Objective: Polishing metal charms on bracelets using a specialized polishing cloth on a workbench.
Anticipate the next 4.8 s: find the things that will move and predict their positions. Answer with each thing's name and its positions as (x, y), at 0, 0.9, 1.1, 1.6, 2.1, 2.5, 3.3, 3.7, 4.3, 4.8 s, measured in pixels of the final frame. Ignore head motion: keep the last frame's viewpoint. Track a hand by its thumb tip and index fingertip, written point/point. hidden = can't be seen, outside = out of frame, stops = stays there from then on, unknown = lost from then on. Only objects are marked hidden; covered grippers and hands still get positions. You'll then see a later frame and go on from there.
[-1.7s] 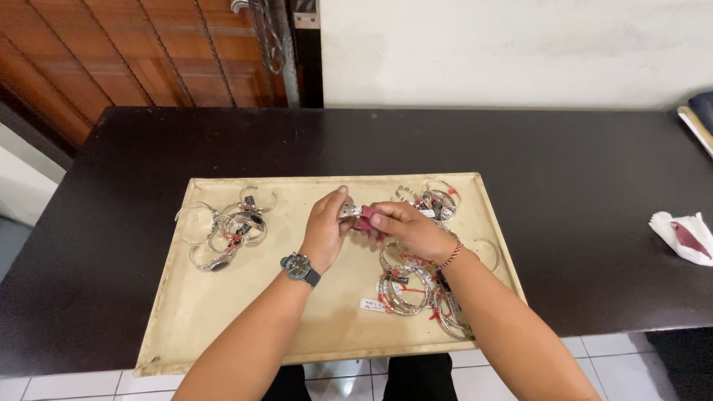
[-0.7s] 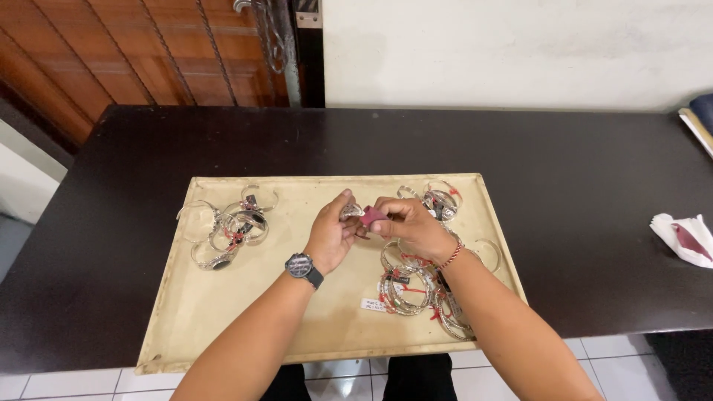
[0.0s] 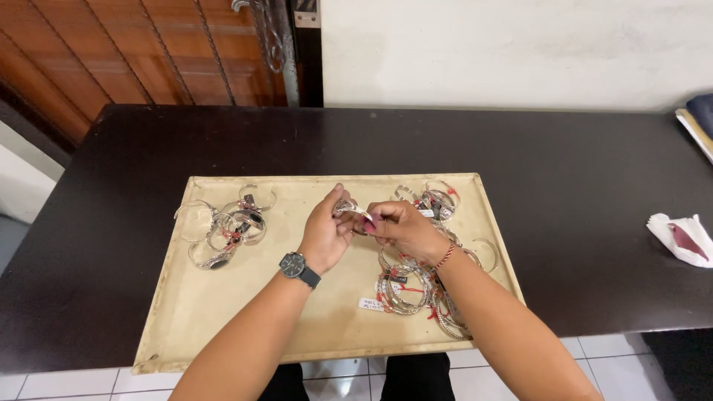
maroon polishing cloth: (372, 223) (378, 213) (377, 208) (375, 199) (369, 206) (366, 211) (370, 220) (369, 219) (367, 221) (361, 224)
wide silver cuff bracelet: (352, 214) (359, 226) (361, 224) (359, 214) (353, 210) (354, 214) (350, 213) (357, 226) (349, 214) (354, 229)
left hand: (343, 180)/(342, 207) (361, 197)/(364, 223) (366, 203)/(361, 222) (362, 197)/(355, 218) (355, 193)/(348, 216) (350, 193)/(361, 206) (363, 199)/(355, 219) (356, 194)/(359, 224) (342, 188)/(349, 208) (353, 199)/(357, 215)
right hand: (366, 226)/(375, 230) (368, 228)/(368, 225) (367, 226)/(370, 217) (373, 212)/(371, 199) (376, 210)/(363, 206) (366, 215)/(368, 221) (370, 217)/(365, 216) (369, 212)/(378, 231) (368, 213)/(373, 233) (366, 216)/(374, 236)

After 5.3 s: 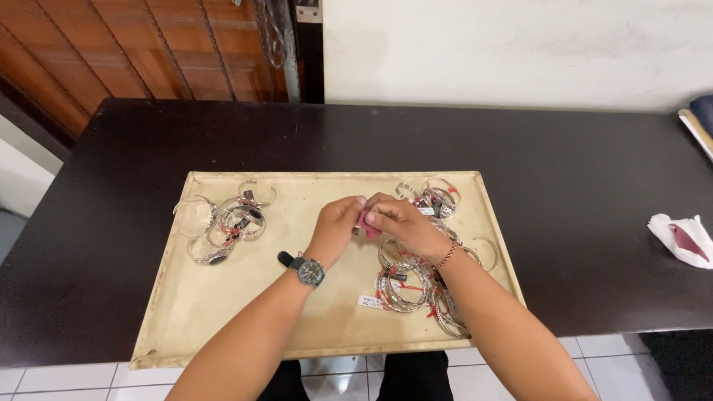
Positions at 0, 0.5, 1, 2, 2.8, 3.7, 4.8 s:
wide silver cuff bracelet: (356, 227) (354, 221) (350, 209) (355, 229) (356, 227) (355, 225) hidden
left hand: (361, 198)/(366, 211) (358, 193)/(364, 207) (347, 185)/(353, 198) (360, 196)/(363, 212) (359, 200)/(364, 211) (358, 195)/(363, 214) (360, 196)/(362, 220)

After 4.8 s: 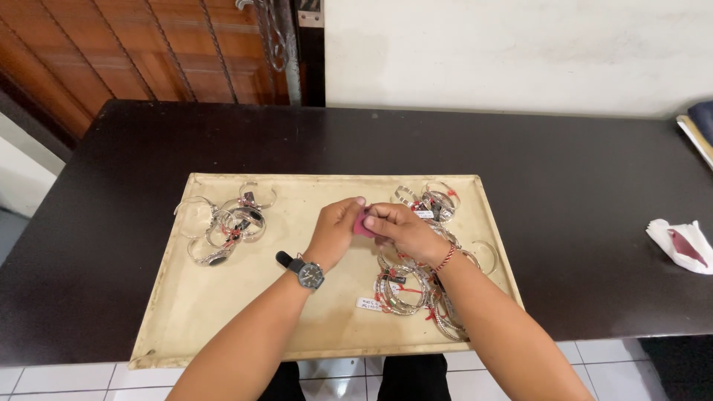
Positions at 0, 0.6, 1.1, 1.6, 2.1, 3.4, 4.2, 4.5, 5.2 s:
maroon polishing cloth: (363, 224) (368, 220) (379, 205) (377, 206) (374, 208) (371, 212) (377, 200) (370, 215) (381, 202)
wide silver cuff bracelet: hidden (359, 228) (363, 208) (362, 211) (361, 212) (360, 214) (367, 215) stops
left hand: (359, 199)/(362, 222) (361, 193)/(366, 225) (348, 188)/(355, 217) (348, 185)/(355, 213) (354, 191)/(354, 215) (355, 190)/(355, 218) (356, 191)/(357, 220) stops
right hand: (366, 219)/(370, 231) (366, 214)/(371, 231) (380, 202)/(378, 216) (377, 204)/(376, 212) (368, 212)/(374, 213) (365, 224)/(369, 224) (377, 205)/(368, 206) (362, 230)/(362, 222) (377, 204)/(370, 211)

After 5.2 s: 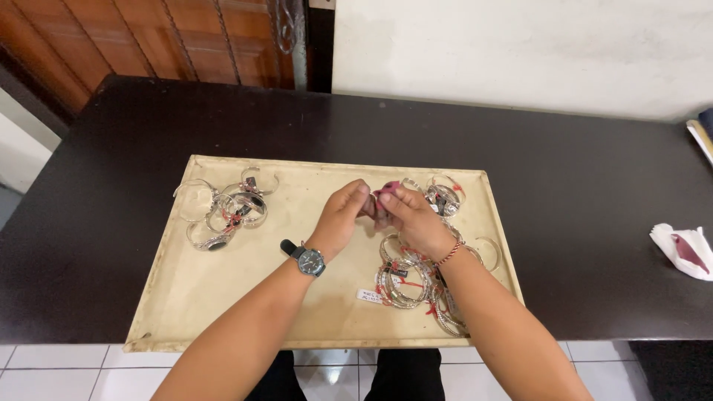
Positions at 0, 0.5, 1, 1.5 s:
right hand: (383, 195)/(376, 203) (371, 197)/(367, 207) (374, 198)/(369, 206) (375, 208)/(380, 217)

